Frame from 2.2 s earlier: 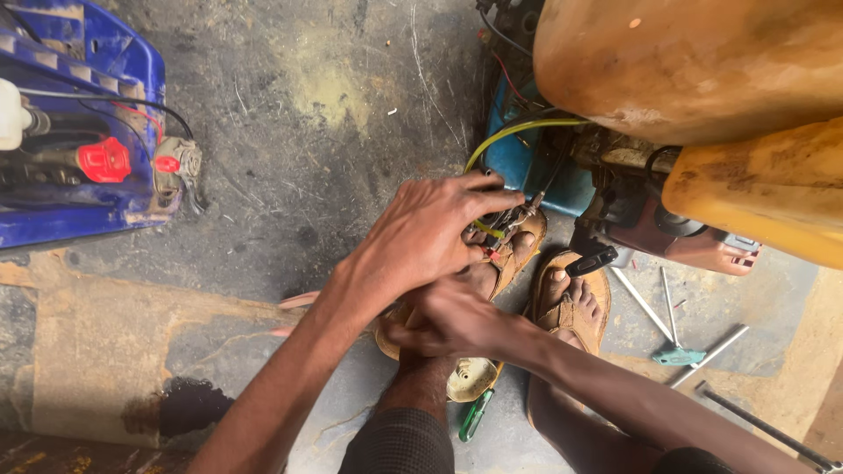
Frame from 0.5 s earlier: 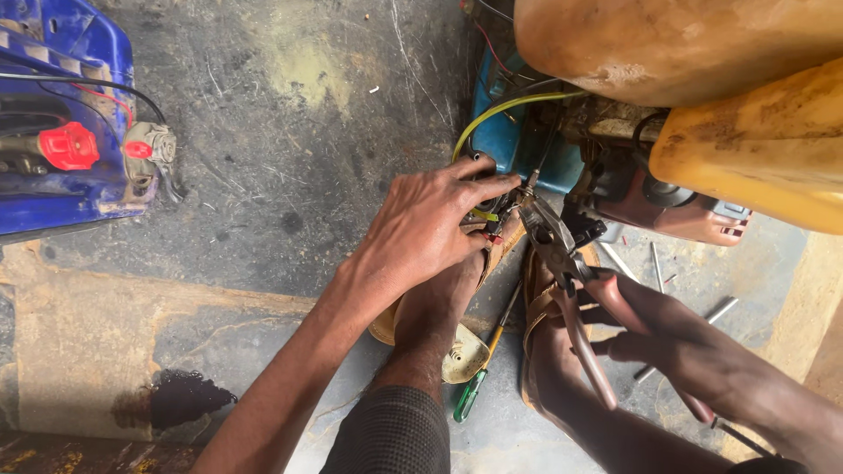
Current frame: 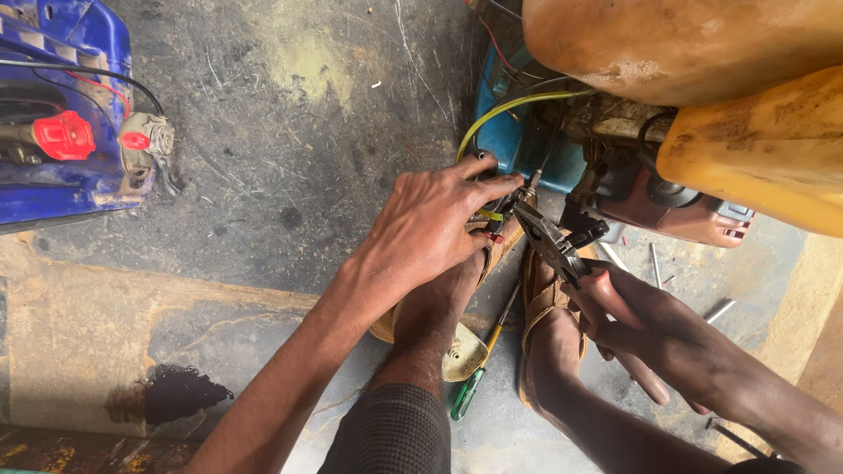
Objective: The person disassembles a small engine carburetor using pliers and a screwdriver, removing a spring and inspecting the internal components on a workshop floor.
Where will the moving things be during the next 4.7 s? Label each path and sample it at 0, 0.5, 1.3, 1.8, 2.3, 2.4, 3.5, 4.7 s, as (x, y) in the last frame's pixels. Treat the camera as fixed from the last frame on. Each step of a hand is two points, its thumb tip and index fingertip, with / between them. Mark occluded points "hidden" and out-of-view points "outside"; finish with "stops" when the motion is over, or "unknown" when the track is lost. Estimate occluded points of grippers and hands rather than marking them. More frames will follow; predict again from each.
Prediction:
pliers with pink handles: (580, 279) (574, 279) (575, 288) (564, 287) (553, 314) (555, 316) (550, 328) (550, 328)
small carburetor with red knob: (502, 213) (509, 229) (517, 232) (524, 231) (529, 214) (529, 211) (537, 235) (489, 227)
left hand: (486, 238)/(515, 184) (499, 263)/(514, 198) (511, 263)/(521, 196) (516, 235)/(517, 216) (500, 224)/(504, 210) (494, 222)/(501, 206) (530, 229)/(522, 218) (476, 215)/(470, 199)
right hand: (584, 318)/(583, 297) (598, 335)/(592, 326) (588, 338)/(591, 331) (574, 337)/(578, 318) (571, 354)/(560, 332) (579, 360)/(566, 327) (530, 280)/(535, 244) (499, 207)/(480, 190)

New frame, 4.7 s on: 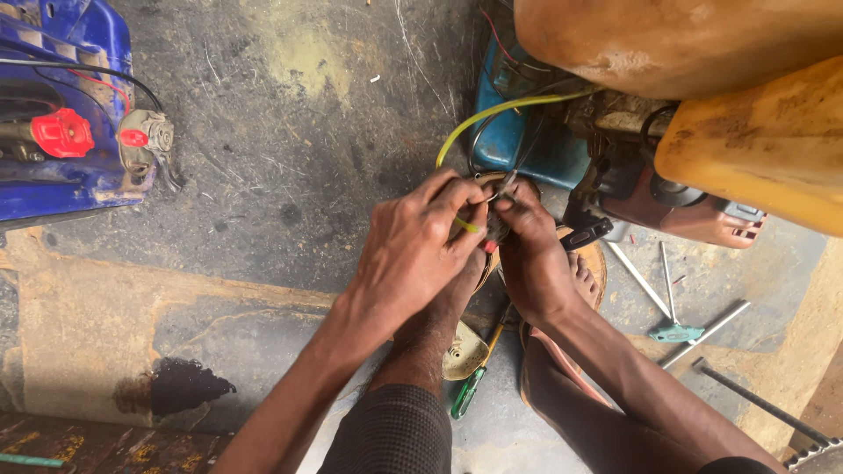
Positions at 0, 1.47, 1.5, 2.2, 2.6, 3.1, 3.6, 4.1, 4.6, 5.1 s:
small carburetor with red knob: (495, 224) (492, 225) (493, 224) (502, 217) (509, 212) stops
small metal coil spring: hidden hidden hidden hidden hidden hidden (364, 209) (414, 216) (483, 190) (479, 190)
left hand: (481, 211)/(476, 195) (485, 209)/(474, 198) (484, 209)/(474, 199) (485, 211)/(473, 203) (490, 215)/(482, 202) (491, 205)/(489, 197) (392, 213)/(409, 171) (441, 222)/(426, 193) (490, 203)/(508, 177) (480, 200)/(498, 176)
right hand: (506, 203)/(487, 186) (494, 202)/(480, 194) (497, 201)/(482, 191) (512, 180)/(499, 179) (523, 174)/(512, 172) (533, 164)/(513, 168) stops

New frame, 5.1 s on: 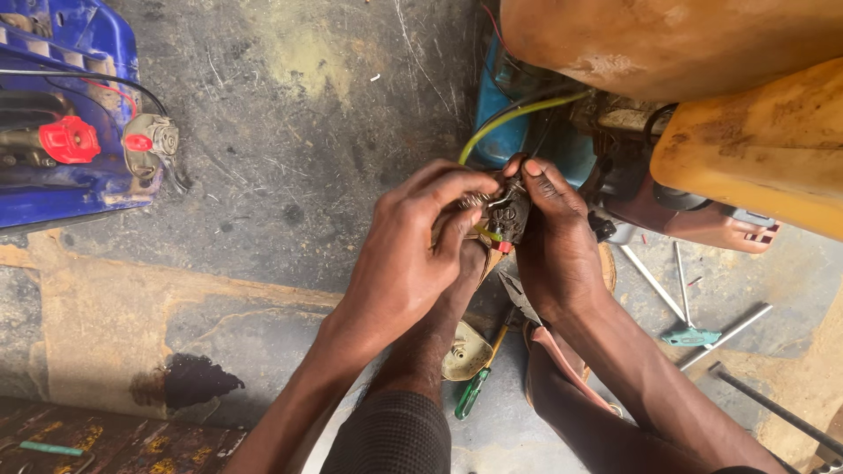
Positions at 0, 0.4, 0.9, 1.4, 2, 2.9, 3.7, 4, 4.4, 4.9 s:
small metal coil spring: (472, 201) (476, 208) (481, 204) (486, 202) (486, 202) (495, 197) stops
left hand: (473, 211)/(491, 187) (468, 217)/(490, 189) (480, 209)/(487, 189) (482, 211)/(482, 192) (484, 213)/(485, 189) (484, 199)/(484, 185) (486, 208)/(487, 186) (485, 197)/(493, 180) stops

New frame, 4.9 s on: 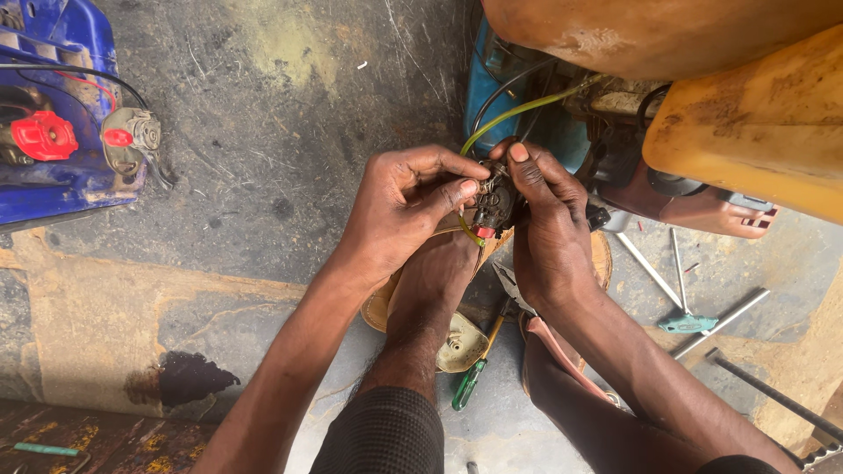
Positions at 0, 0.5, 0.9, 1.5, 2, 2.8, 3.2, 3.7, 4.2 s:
left hand: (473, 187)/(485, 174) (472, 195)/(484, 179) (464, 190)/(479, 185) (463, 184)/(477, 171) (474, 192)/(478, 165) (471, 194)/(466, 181) (478, 195)/(474, 168) (481, 190)/(474, 170) (478, 192)/(479, 174)

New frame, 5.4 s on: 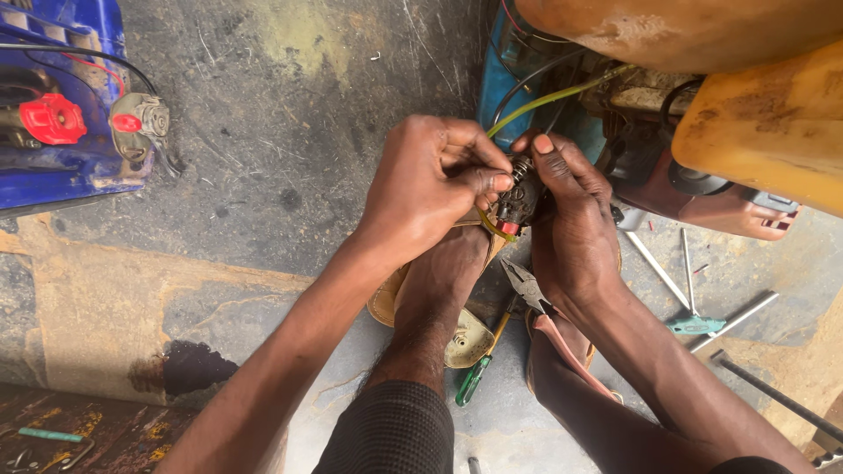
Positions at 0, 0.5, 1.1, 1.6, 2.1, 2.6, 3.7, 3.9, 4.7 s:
small carburetor with red knob: (518, 201) (514, 203) (514, 206) (518, 206) (520, 206) (519, 205) (535, 212) (530, 213) (522, 217)
small metal coil spring: (519, 170) (522, 169) (522, 171) (527, 173) (528, 171) (527, 172) (544, 172) (539, 174) (537, 176)
left hand: (506, 178)/(508, 170) (499, 170)/(522, 155) (499, 182)/(522, 162) (504, 177)/(522, 164) (507, 179)/(537, 152) (501, 175)/(532, 156) (525, 179)/(546, 158) (519, 180)/(545, 159) (504, 176)/(548, 160)
right hand: (544, 145)/(522, 150) (546, 145)/(525, 145) (550, 146)/(536, 152) (553, 147)/(537, 155) (558, 155)/(549, 154) (521, 221)/(537, 161) (521, 252)/(549, 190) (518, 251)/(545, 190) (544, 223)/(555, 182)

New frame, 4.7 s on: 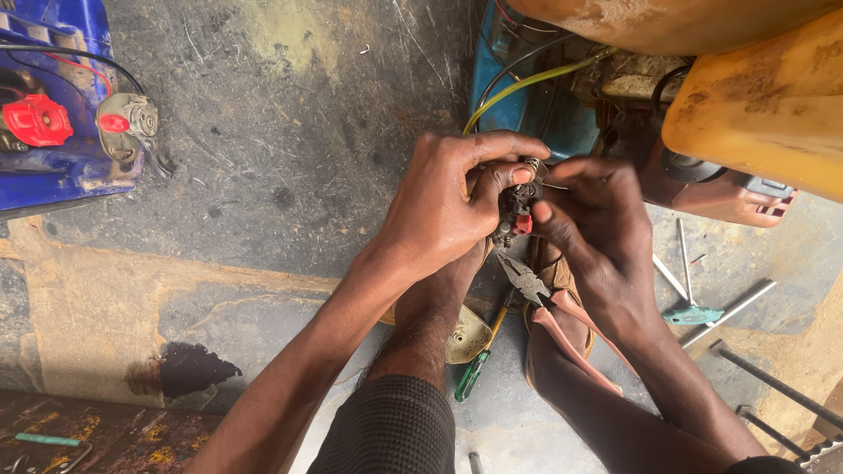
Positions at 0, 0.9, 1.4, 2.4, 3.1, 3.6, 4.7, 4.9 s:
right hand: (540, 213)/(550, 172) (527, 205)/(530, 170) (534, 215)/(533, 176) (529, 214)/(530, 183) stops

